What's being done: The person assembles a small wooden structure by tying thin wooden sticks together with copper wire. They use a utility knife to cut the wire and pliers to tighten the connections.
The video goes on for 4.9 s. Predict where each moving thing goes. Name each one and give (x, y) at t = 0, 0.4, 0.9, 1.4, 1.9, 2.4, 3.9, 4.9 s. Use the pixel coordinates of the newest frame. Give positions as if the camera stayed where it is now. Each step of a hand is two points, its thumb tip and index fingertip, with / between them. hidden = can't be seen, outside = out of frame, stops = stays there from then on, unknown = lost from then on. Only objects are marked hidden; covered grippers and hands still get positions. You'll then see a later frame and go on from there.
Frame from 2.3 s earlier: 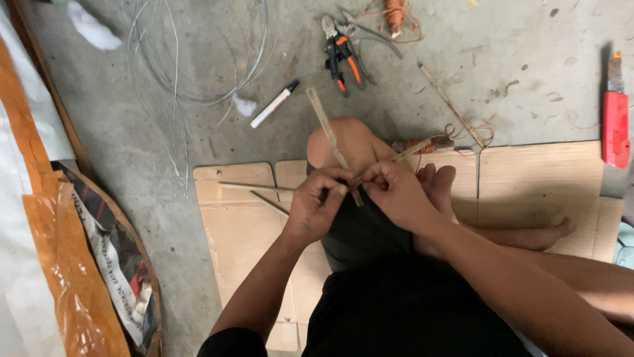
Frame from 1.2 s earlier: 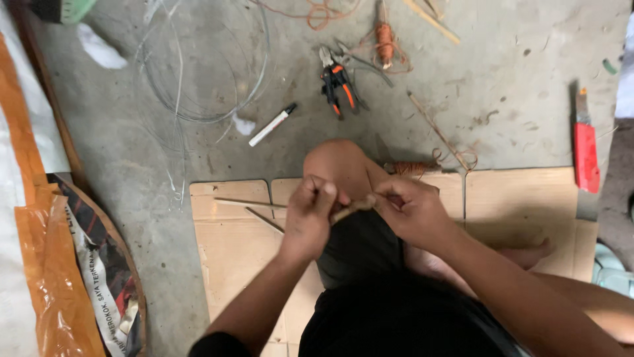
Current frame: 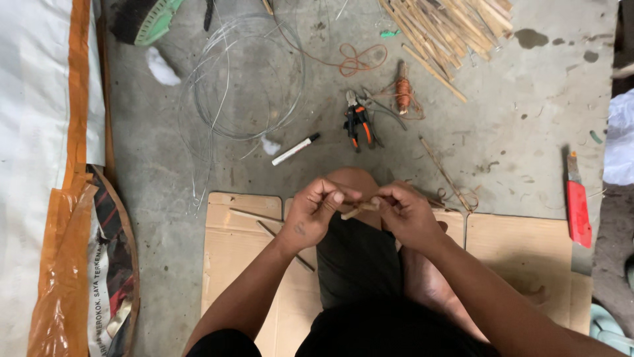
pair of crossed wooden sticks: (359, 208) (361, 227) (366, 227) (366, 225) (365, 224) (366, 227) (355, 189) (354, 194)
piece of copper tying wire: hidden (361, 227) (363, 232) (363, 230) hidden hidden (353, 196) (350, 201)
left hand: (339, 192)/(341, 196) (344, 220)/(348, 225) (349, 219)/(349, 228) (357, 225)/(357, 233) (359, 225)/(357, 237) (363, 239)/(370, 237) (347, 197)/(349, 195) (353, 206)/(343, 192)
right hand: (378, 201)/(376, 197) (376, 223)/(381, 230) (370, 226)/(386, 234) (368, 227)/(384, 232) (362, 241)/(364, 232) (367, 253)/(361, 252) (358, 198)/(358, 194) (357, 197)/(355, 201)

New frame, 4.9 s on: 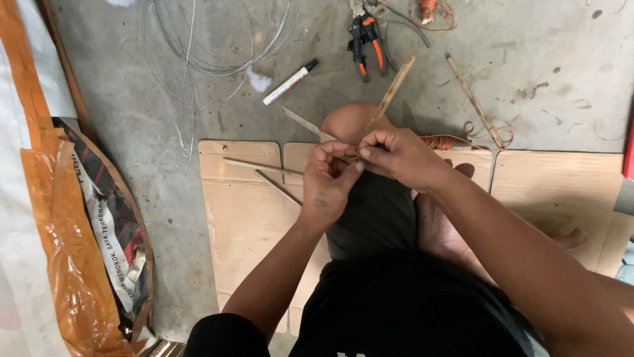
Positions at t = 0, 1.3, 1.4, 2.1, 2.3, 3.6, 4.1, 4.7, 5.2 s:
pair of crossed wooden sticks: (359, 149) (357, 154) (357, 153) (360, 162) (365, 163) (367, 149) (374, 161) (368, 159) (365, 160)
piece of copper tying wire: (355, 157) (357, 156) (357, 156) (358, 165) (362, 166) hidden hidden (361, 166) (364, 166)
left hand: (358, 164)/(346, 147) (336, 148)/(333, 147) (334, 147)/(330, 148) (345, 146)/(343, 151) (345, 145)/(345, 151) (360, 157)/(356, 158) (361, 168)/(374, 157) (360, 168)/(353, 141) (357, 166)/(350, 146)
right hand: (363, 152)/(361, 156) (366, 155)/(369, 152) (369, 159)/(373, 156) (372, 168)/(380, 177) (375, 162)/(384, 174) (364, 165)/(361, 158) (371, 191)/(364, 193) (368, 165)/(371, 156) (370, 168)/(367, 165)

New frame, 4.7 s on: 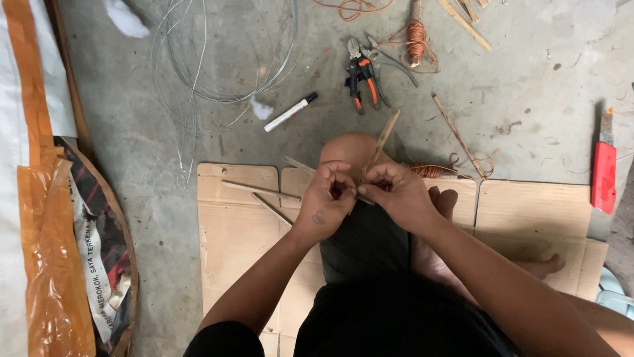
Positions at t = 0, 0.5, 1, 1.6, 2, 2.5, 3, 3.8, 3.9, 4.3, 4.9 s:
pair of crossed wooden sticks: (362, 181) (359, 182) (363, 184) (359, 186) (360, 193) (364, 190) (361, 180) (511, 146) (510, 141) (503, 121) (504, 116)
piece of copper tying wire: (355, 188) (357, 188) (360, 188) (358, 187) (358, 195) (362, 198) (360, 191) (503, 120) (500, 113) (495, 110) (498, 108)
left hand: (354, 190)/(347, 165) (352, 188)/(345, 168) (359, 191)/(357, 178) (342, 194)/(339, 193) (346, 201)/(341, 202) (343, 188)/(342, 196) (338, 170)/(339, 177) (500, 144)/(496, 126) (502, 126)/(497, 116) (488, 108)/(500, 109) (488, 104)/(499, 106)
right hand: (361, 187)/(364, 179) (364, 190)/(360, 188) (370, 185)/(364, 184) (371, 183)/(368, 180) (371, 194)/(376, 193) (368, 190)/(382, 200) (377, 193)/(378, 170) (536, 98)/(524, 109) (541, 98)/(526, 108) (515, 130)/(507, 121) (519, 126)/(507, 119)

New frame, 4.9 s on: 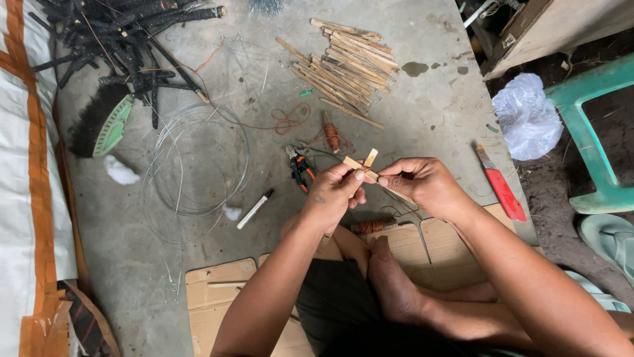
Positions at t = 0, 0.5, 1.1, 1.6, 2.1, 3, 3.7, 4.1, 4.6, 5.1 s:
pair of crossed wooden sticks: (374, 178) (365, 183) (353, 176) (353, 175) (357, 189) (346, 221) (328, 222) (324, 222) (336, 209) (346, 231)
red utility knife: (501, 186) (501, 186) (501, 186) (501, 186) (501, 186) (501, 186) (423, 215) (357, 214) (370, 200) (377, 207)
piece of copper tying wire: (369, 174) (373, 173) (348, 161) (342, 171) (385, 167) (344, 190) (331, 184) (332, 187) (337, 191) (342, 194)
left hand: (362, 173)/(370, 173) (353, 171)/(354, 167) (345, 172)/(341, 164) (336, 167)/(340, 162) (344, 178)/(345, 166) (334, 186)/(348, 179) (320, 179)/(330, 156) (324, 181)/(328, 151) (329, 190)/(327, 155) (343, 212)/(352, 184)
right hand: (384, 181)/(378, 179) (397, 186)/(393, 172) (414, 200)/(410, 200) (416, 196)/(411, 192) (436, 168)/(432, 166) (453, 188)/(459, 176) (421, 212)/(412, 192) (357, 229)/(355, 181) (361, 209)/(358, 166) (373, 221)/(364, 173)

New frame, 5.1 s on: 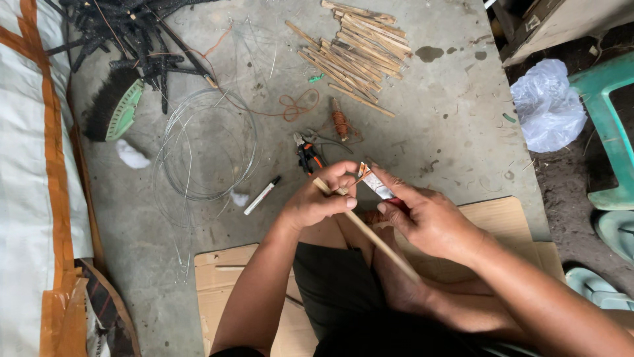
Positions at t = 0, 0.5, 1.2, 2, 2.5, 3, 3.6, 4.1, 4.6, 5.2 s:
pair of crossed wooden sticks: (357, 220) (338, 223) (339, 233) (388, 221) (379, 233) (377, 236) (363, 240) (363, 243) stops
red utility knife: (389, 196) (420, 233) (392, 230) (380, 176) (381, 175) (378, 176) (393, 187) (404, 192) (401, 198) (402, 201)
piece of copper tying wire: (353, 182) (347, 171) (357, 185) (397, 182) (402, 184) (396, 181) (404, 178) (409, 184) (407, 191) (413, 194)
left hand: (354, 201)/(364, 172) (331, 166)/(351, 140) (341, 184)/(362, 143) (365, 174)/(357, 155) (376, 186)/(362, 145) (371, 177)/(374, 168) (376, 181)/(375, 180) (375, 182)/(376, 171) (373, 187)/(371, 185) (372, 190)/(369, 191)
right hand: (384, 211)/(376, 161) (409, 200)/(369, 195) (389, 197)/(367, 175) (392, 201)/(380, 166) (393, 198)/(384, 165) (389, 197)/(380, 163) (392, 202)/(411, 148) (391, 199)/(429, 149) (393, 206)/(429, 158) (392, 209)/(434, 162)

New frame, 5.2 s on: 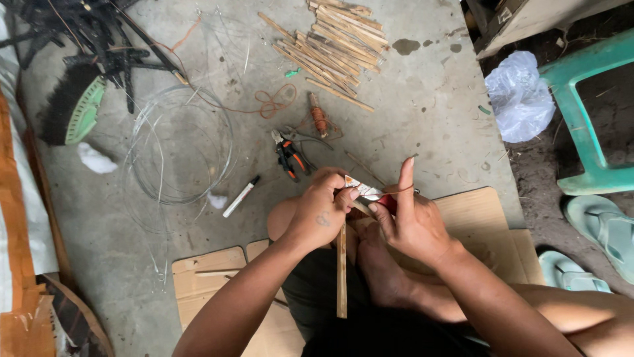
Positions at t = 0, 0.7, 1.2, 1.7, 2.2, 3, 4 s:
pair of crossed wooden sticks: (343, 246) (346, 249) (336, 222) (327, 219) (351, 246) (352, 236) (347, 218)
red utility knife: (384, 200) (387, 204) (400, 216) (455, 198) (408, 201) (414, 219) (445, 176)
piece of copper tying wire: (394, 192) (395, 198) (350, 164) (339, 160) (376, 197) (377, 187) (366, 179)
left hand: (353, 190)/(351, 191) (355, 190)/(351, 189) (343, 173)/(331, 167) (328, 174)/(328, 158) (371, 201)/(367, 193) (372, 193)/(366, 186) (362, 188)/(359, 192)
right hand: (374, 208)/(413, 160) (382, 213)/(417, 166) (399, 227)/(398, 187) (447, 206)/(460, 198) (385, 184)/(384, 186) (407, 195)/(383, 176) (444, 176)/(437, 160)

